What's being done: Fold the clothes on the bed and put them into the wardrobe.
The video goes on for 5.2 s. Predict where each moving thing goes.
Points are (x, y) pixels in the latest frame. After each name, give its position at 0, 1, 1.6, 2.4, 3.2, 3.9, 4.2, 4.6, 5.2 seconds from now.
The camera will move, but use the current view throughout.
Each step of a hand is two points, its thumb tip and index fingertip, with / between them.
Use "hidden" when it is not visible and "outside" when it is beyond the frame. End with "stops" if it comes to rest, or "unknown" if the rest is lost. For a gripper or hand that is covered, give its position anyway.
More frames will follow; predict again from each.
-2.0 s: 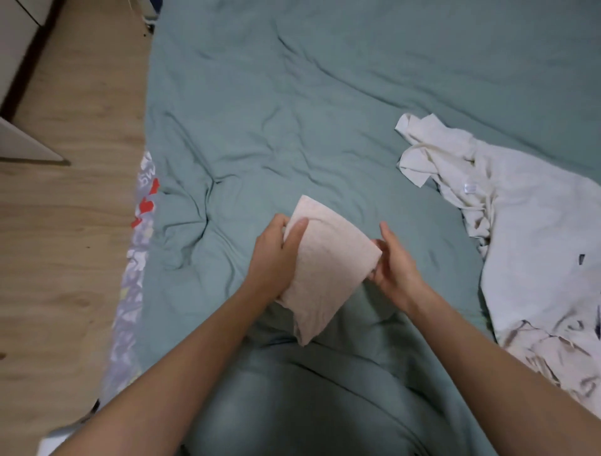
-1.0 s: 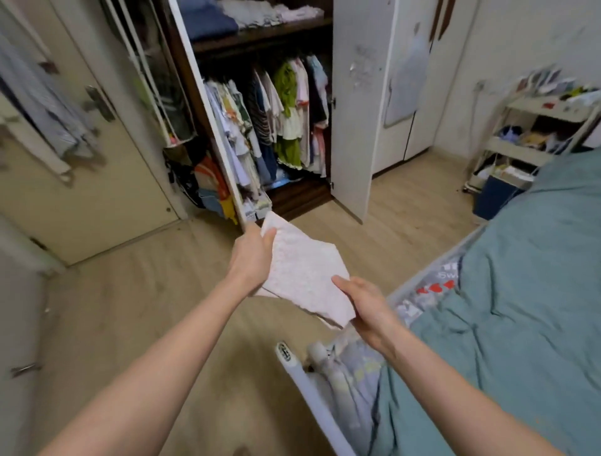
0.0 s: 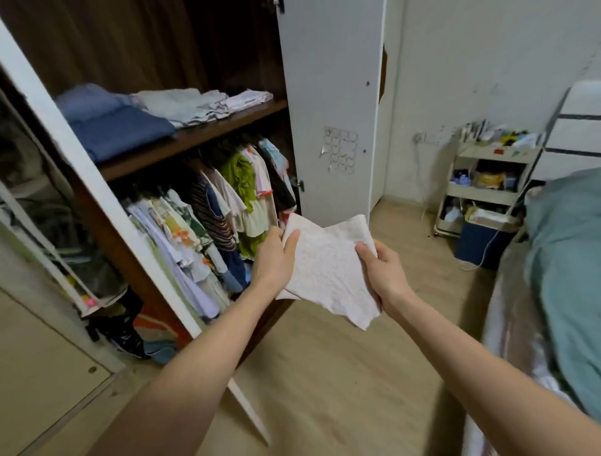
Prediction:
folded pale pink garment: (329, 268) (224, 97) (198, 105) (213, 96) hidden hidden hidden hidden hidden
left hand: (294, 228)/(288, 240) (196, 87)/(193, 99) (168, 105)/(159, 105) (172, 105)/(162, 103) (429, 368)/(434, 386) unknown
right hand: (360, 243)/(352, 249) (235, 89)/(235, 90) (205, 103)/(200, 96) (191, 98)/(197, 105) (313, 353)/(306, 368) unknown

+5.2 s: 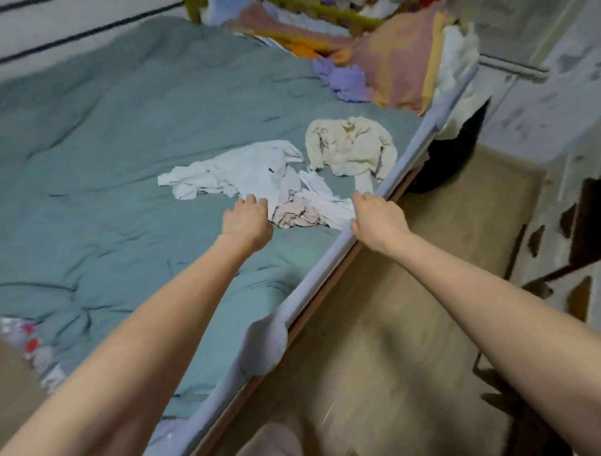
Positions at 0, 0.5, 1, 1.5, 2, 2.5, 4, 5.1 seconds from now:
pink long-sleeved shirt with small bow: (296, 212) (296, 212) (296, 212) (297, 187) (276, 145) (229, 151) (268, 133) (213, 145)
left hand: (266, 221)/(259, 207) (267, 191)/(260, 182) (283, 215)/(270, 215) (283, 194)/(267, 197) (248, 140)/(249, 152) (185, 105)/(179, 111) (197, 140)/(205, 139) (116, 115)/(126, 127)
right hand: (356, 215)/(355, 199) (313, 174)/(311, 167) (302, 206)/(293, 199) (287, 173)/(289, 176) (256, 105)/(259, 110) (222, 86)/(242, 97) (254, 80)/(266, 80) (234, 74)/(228, 73)

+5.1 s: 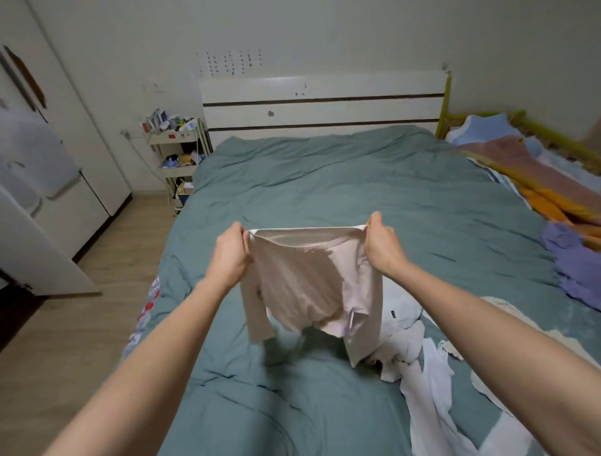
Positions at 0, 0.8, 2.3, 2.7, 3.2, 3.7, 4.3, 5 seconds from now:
pink long-sleeved shirt with small bow: (308, 285) (296, 364) (282, 335) (286, 337) (288, 338) (291, 338) (288, 332) (287, 334)
left hand: (245, 229)/(244, 240) (249, 300)/(248, 301) (263, 383)/(263, 383) (260, 416)/(263, 408) (253, 407)/(257, 400) (265, 393)/(266, 391) (240, 391)/(242, 389) (241, 394)/(248, 382)
right hand: (376, 235)/(371, 230) (335, 282)/(332, 283) (314, 373)/(318, 370) (333, 395)/(330, 387) (335, 382)/(332, 382) (346, 375)/(344, 373) (363, 373)/(360, 371) (362, 366)/(353, 362)

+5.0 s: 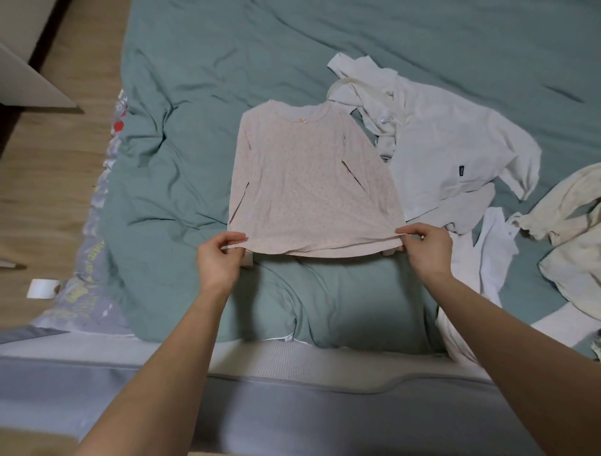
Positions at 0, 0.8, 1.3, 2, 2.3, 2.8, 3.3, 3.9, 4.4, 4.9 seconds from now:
pink long-sleeved shirt with small bow: (305, 183) (313, 209) (314, 213) (322, 198) (327, 188) (352, 163) (358, 139) (351, 168) (335, 186) (330, 196)
left hand: (238, 252)/(247, 240) (279, 275)/(277, 275) (314, 222)/(313, 226) (430, 147)/(424, 136) (466, 157)/(467, 143) (519, 130)/(514, 134) (528, 130)/(521, 134) (507, 147)/(513, 146) (429, 156)/(406, 164) (332, 99)/(362, 128)
right hand: (406, 237)/(395, 230) (375, 276)/(373, 269) (407, 227)/(417, 228) (522, 144)/(524, 143) (518, 154)/(523, 152) (511, 156)/(525, 154) (523, 148)/(533, 155) (500, 174)/(500, 177) (515, 150)/(511, 152) (368, 108)/(364, 134)

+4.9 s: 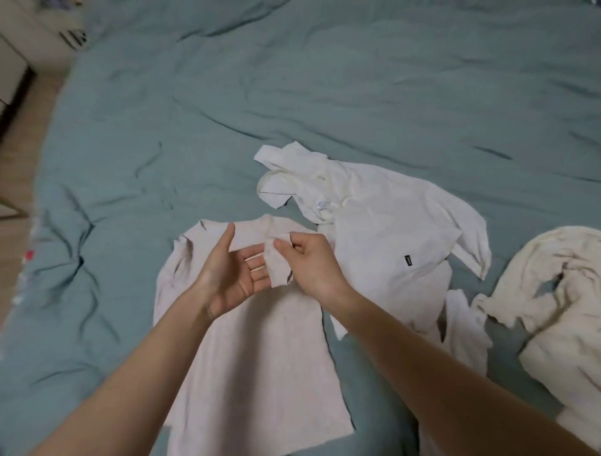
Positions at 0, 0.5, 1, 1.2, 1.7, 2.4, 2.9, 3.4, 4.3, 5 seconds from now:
pink long-sleeved shirt with small bow: (254, 334) (237, 339) (255, 325) (259, 321) (252, 320) (249, 331) (249, 329) (242, 336) (221, 328) (162, 326)
left hand: (237, 225)/(279, 247) (185, 292)/(189, 296) (258, 255)/(258, 246) (264, 253)/(255, 261) (249, 264)/(239, 271) (211, 328)/(193, 335) (169, 362)/(164, 358) (138, 348)/(134, 355) (56, 343)/(46, 350) outside/(10, 315)
right hand: (272, 238)/(279, 259) (246, 273)/(231, 270) (318, 235)/(300, 227) (312, 232)/(301, 234) (291, 287)/(300, 278) (317, 278)/(311, 278) (260, 310)/(253, 299) (162, 299)/(152, 283) (118, 312)/(116, 306) (14, 314)/(11, 310)

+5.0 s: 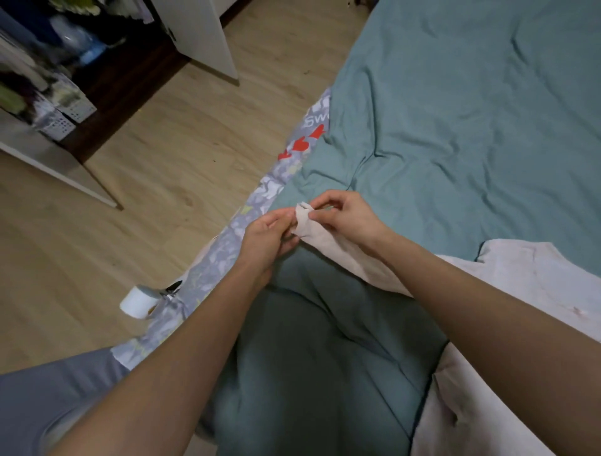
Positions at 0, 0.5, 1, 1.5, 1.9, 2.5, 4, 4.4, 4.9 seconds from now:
pink long-sleeved shirt with small bow: (531, 386) (521, 384) (531, 388) (545, 394) (551, 405) (549, 386) outside outside (536, 432)
left hand: (290, 213)/(301, 213) (306, 227)/(305, 221) (285, 229)/(284, 235) (444, 261)/(439, 257) (458, 270)/(440, 263) (421, 244)/(409, 249) (460, 301)/(464, 303) outside (531, 348)/(525, 335)
right hand: (311, 216)/(310, 210) (307, 194)/(315, 187) (373, 254)/(371, 250) (496, 252)/(470, 244) (501, 249)/(494, 248) (498, 241)/(486, 233) (522, 292)/(487, 308) outside outside

